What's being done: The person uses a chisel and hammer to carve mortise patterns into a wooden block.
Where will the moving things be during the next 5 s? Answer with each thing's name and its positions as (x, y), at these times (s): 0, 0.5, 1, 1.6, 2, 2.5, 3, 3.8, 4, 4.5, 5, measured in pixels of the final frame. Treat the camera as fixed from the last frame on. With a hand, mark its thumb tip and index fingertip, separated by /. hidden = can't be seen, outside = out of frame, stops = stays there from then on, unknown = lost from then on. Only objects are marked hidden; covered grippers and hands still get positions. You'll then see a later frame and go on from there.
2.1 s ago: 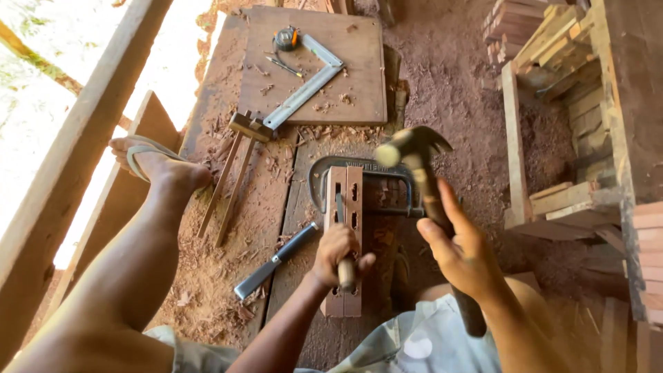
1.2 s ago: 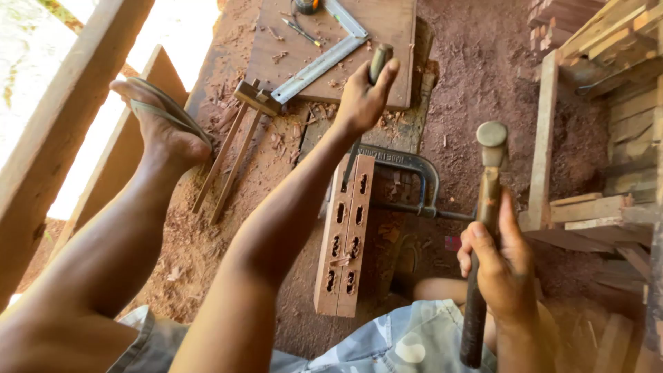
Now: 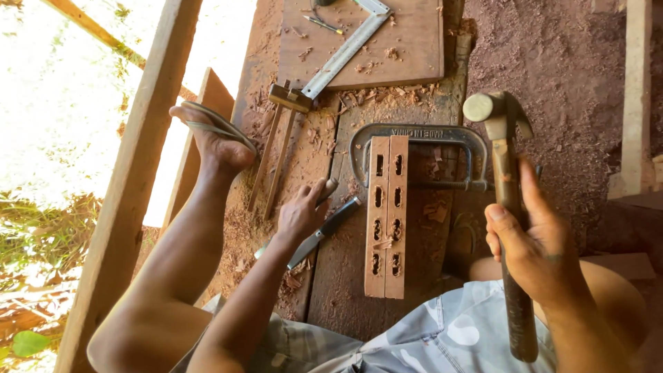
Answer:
claw hammer: (508, 197) (500, 190) (521, 187) (495, 199) (492, 197) (475, 197) (502, 165) (440, 159) (443, 154) (486, 170) (444, 160)
wooden-handled chisel: (306, 210) (291, 226) stops
black-handled chisel: (322, 232) (312, 222) (233, 166) (258, 102) (281, 151) (289, 153) (300, 148) (308, 152) (320, 157) (278, 163) (296, 174)
left hand: (329, 198)/(324, 177) (338, 221)/(332, 202) (292, 153)/(267, 109) (243, 100)/(255, 45) (358, 139)/(344, 142) (377, 150)/(365, 151) (383, 151)/(371, 150) (394, 146)/(385, 143) (400, 145)/(392, 144) (384, 136)/(372, 145) (392, 144)/(382, 148)
right hand: (493, 215)/(515, 155) (486, 213)/(510, 154) (505, 209)/(530, 149) (480, 218)/(505, 159) (477, 216)/(501, 159) (461, 221)/(487, 164) (477, 209)/(511, 157) (451, 202)/(458, 156) (455, 196)/(463, 169) (473, 200)/(500, 148) (455, 218)/(462, 197)

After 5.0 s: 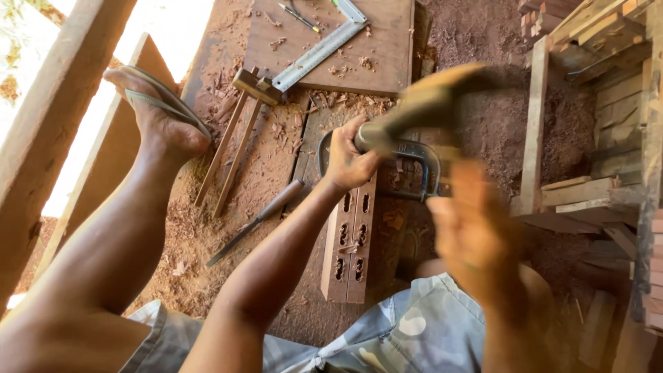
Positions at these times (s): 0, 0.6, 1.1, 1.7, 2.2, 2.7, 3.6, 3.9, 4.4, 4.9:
claw hammer: (456, 155) (413, 185) (541, 174) (433, 178) (475, 190) (474, 194) (419, 173) (455, 176) (531, 199) (418, 163)
black-handled chisel: (362, 143) (357, 159) (360, 139) (359, 171) (370, 86) (381, 129) (360, 152) (358, 131) (342, 132) (344, 135)
left hand: (390, 140)/(376, 143) (381, 162)/(379, 151) (387, 138)/(372, 147) (381, 160)/(368, 168) (419, 88)/(400, 89) (410, 133)/(394, 138) (397, 146)/(393, 146) (382, 131)/(375, 140) (369, 136)/(356, 141) (377, 138)/(364, 142)
right hand: (451, 209)/(481, 185) (414, 210)/(423, 168) (512, 216)/(577, 165) (427, 207)/(443, 165) (462, 205)/(488, 168) (461, 212)/(487, 174) (427, 202)/(438, 168) (448, 206)/(468, 166) (491, 228)/(510, 190) (412, 178)/(432, 145)

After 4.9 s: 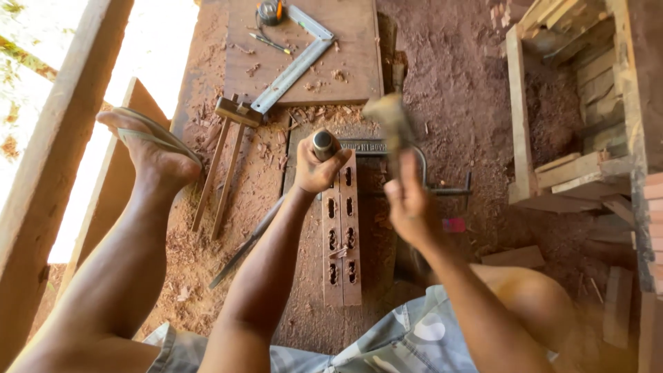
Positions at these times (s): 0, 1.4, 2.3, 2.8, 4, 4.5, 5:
claw hammer: (401, 166) (411, 212) (543, 181) (590, 175) (600, 176) (601, 180) (595, 181)
black-handled chisel: (324, 148) (308, 164) (309, 208) (313, 215) (216, 312) stops
mortised wooden block: (341, 226) (341, 226) (341, 226) (341, 226) (341, 226) (334, 215) (309, 217)
metal C-clamp: (373, 154) (373, 154) (373, 154) (373, 154) (373, 154) (424, 141) (377, 145)
left hand: (357, 147)/(345, 153) (346, 149)/(336, 154) (327, 195)/(326, 169) (304, 222)/(291, 204) (323, 130)/(324, 133) (317, 129)/(314, 138) (293, 125)/(288, 147)
right hand: (398, 181)/(412, 146) (404, 213)/(409, 187) (561, 163)/(570, 142) (582, 169)/(600, 145) (595, 177)/(599, 159) (597, 177)/(601, 164) (592, 182)/(592, 167)

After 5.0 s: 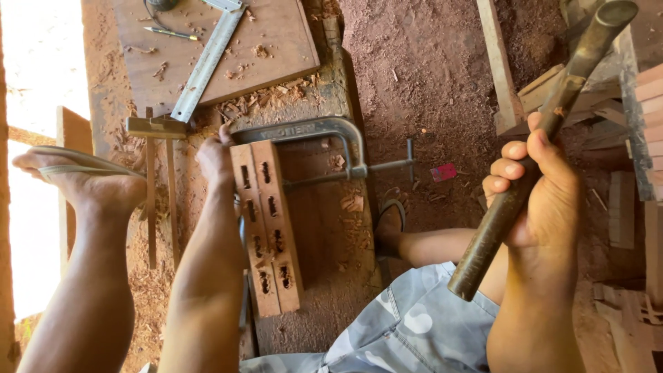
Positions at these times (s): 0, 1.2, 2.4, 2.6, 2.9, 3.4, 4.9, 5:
claw hammer: (544, 135) (463, 132) (453, 135) (407, 148) (368, 176) (420, 237) (383, 214) (379, 213)
wooden-handled chisel: (246, 295) (246, 295) (102, 274) (82, 270) (90, 274) (157, 245) (258, 291) (247, 296)
mortised wooden block: (265, 226) (235, 235) (263, 259) stops
metal C-clamp: (304, 140) (248, 160) (256, 173) stops
left hand: (225, 126)/(228, 151) (61, 185)/(37, 181) (117, 251)/(66, 242) (102, 241)/(87, 236) (100, 251)/(105, 250) (202, 219)/(181, 235) (298, 321)/(285, 317) (281, 310)/(270, 307)
right hand: (540, 139)/(539, 117) (460, 106)/(455, 108) (447, 108)/(445, 108) (399, 150)/(399, 123) (361, 191)/(354, 152) (423, 215)/(419, 173) (377, 212)/(362, 176) (374, 215)/(359, 177)

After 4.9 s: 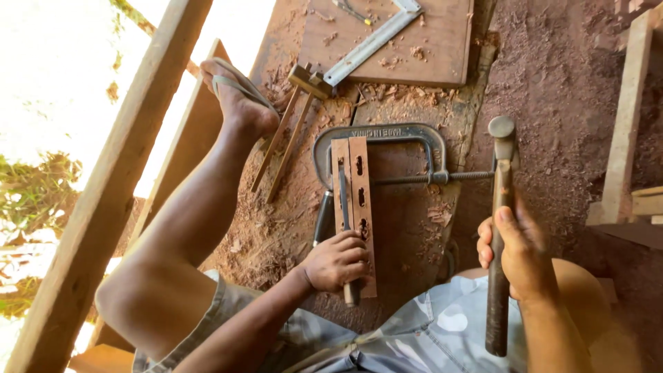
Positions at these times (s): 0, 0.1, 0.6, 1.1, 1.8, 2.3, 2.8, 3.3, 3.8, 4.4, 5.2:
claw hammer: (502, 218) (499, 215) (486, 226) (491, 228) (565, 186) (454, 131) (434, 207) (504, 199) (511, 203) (499, 207) (496, 205)
wooden-handled chisel: (347, 236) (347, 231) (312, 138) (309, 139) (329, 141) (337, 148) (341, 226) (336, 89) (335, 89) (302, 111) (329, 89)
left hand: (371, 276)/(363, 267) (373, 254)/(363, 248) (331, 115)/(316, 121) (325, 112)/(320, 121) (353, 116)/(340, 126) (360, 119)/(347, 128) (366, 221)/(358, 230) (354, 52)/(350, 63) (336, 34)/(347, 49) (320, 83)/(309, 92) (344, 47)/(336, 53)
right hand: (500, 212)/(497, 180) (496, 214)/(493, 179) (481, 220)/(484, 183) (484, 222)/(488, 185) (538, 201)/(577, 152) (445, 171)/(466, 102) (421, 223)/(428, 174) (492, 207)/(508, 162) (502, 208)/(519, 167) (487, 213)/(501, 170) (487, 216)/(504, 176)

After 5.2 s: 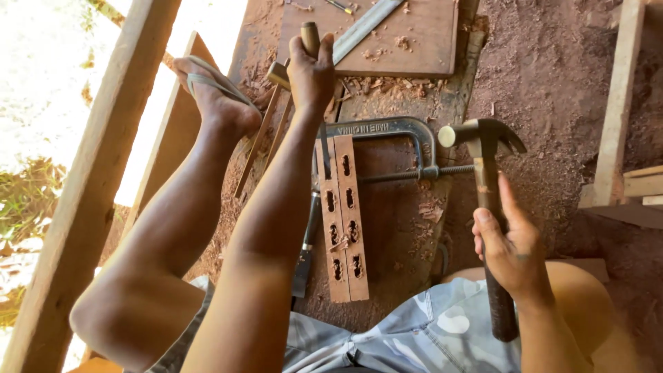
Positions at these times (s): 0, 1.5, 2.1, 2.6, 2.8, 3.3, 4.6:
claw hammer: (490, 207) (489, 213) (489, 214) (493, 212) (489, 213) outside outside
wooden-handled chisel: (316, 88) (325, 146) (369, 144) (336, 130) (324, 128) (341, 135) (337, 153)
left hand: (330, 43)/(322, 49) (356, 135)/(345, 141) (414, 133)/(396, 136) (370, 120)/(354, 127) (358, 118)/(343, 124) (374, 122)/(366, 122) (368, 136)/(357, 140)
right hand: (481, 219)/(497, 177) (477, 221)/(497, 176) (479, 221)/(494, 177) (484, 227)/(504, 181) (475, 231)/(496, 180) outside outside

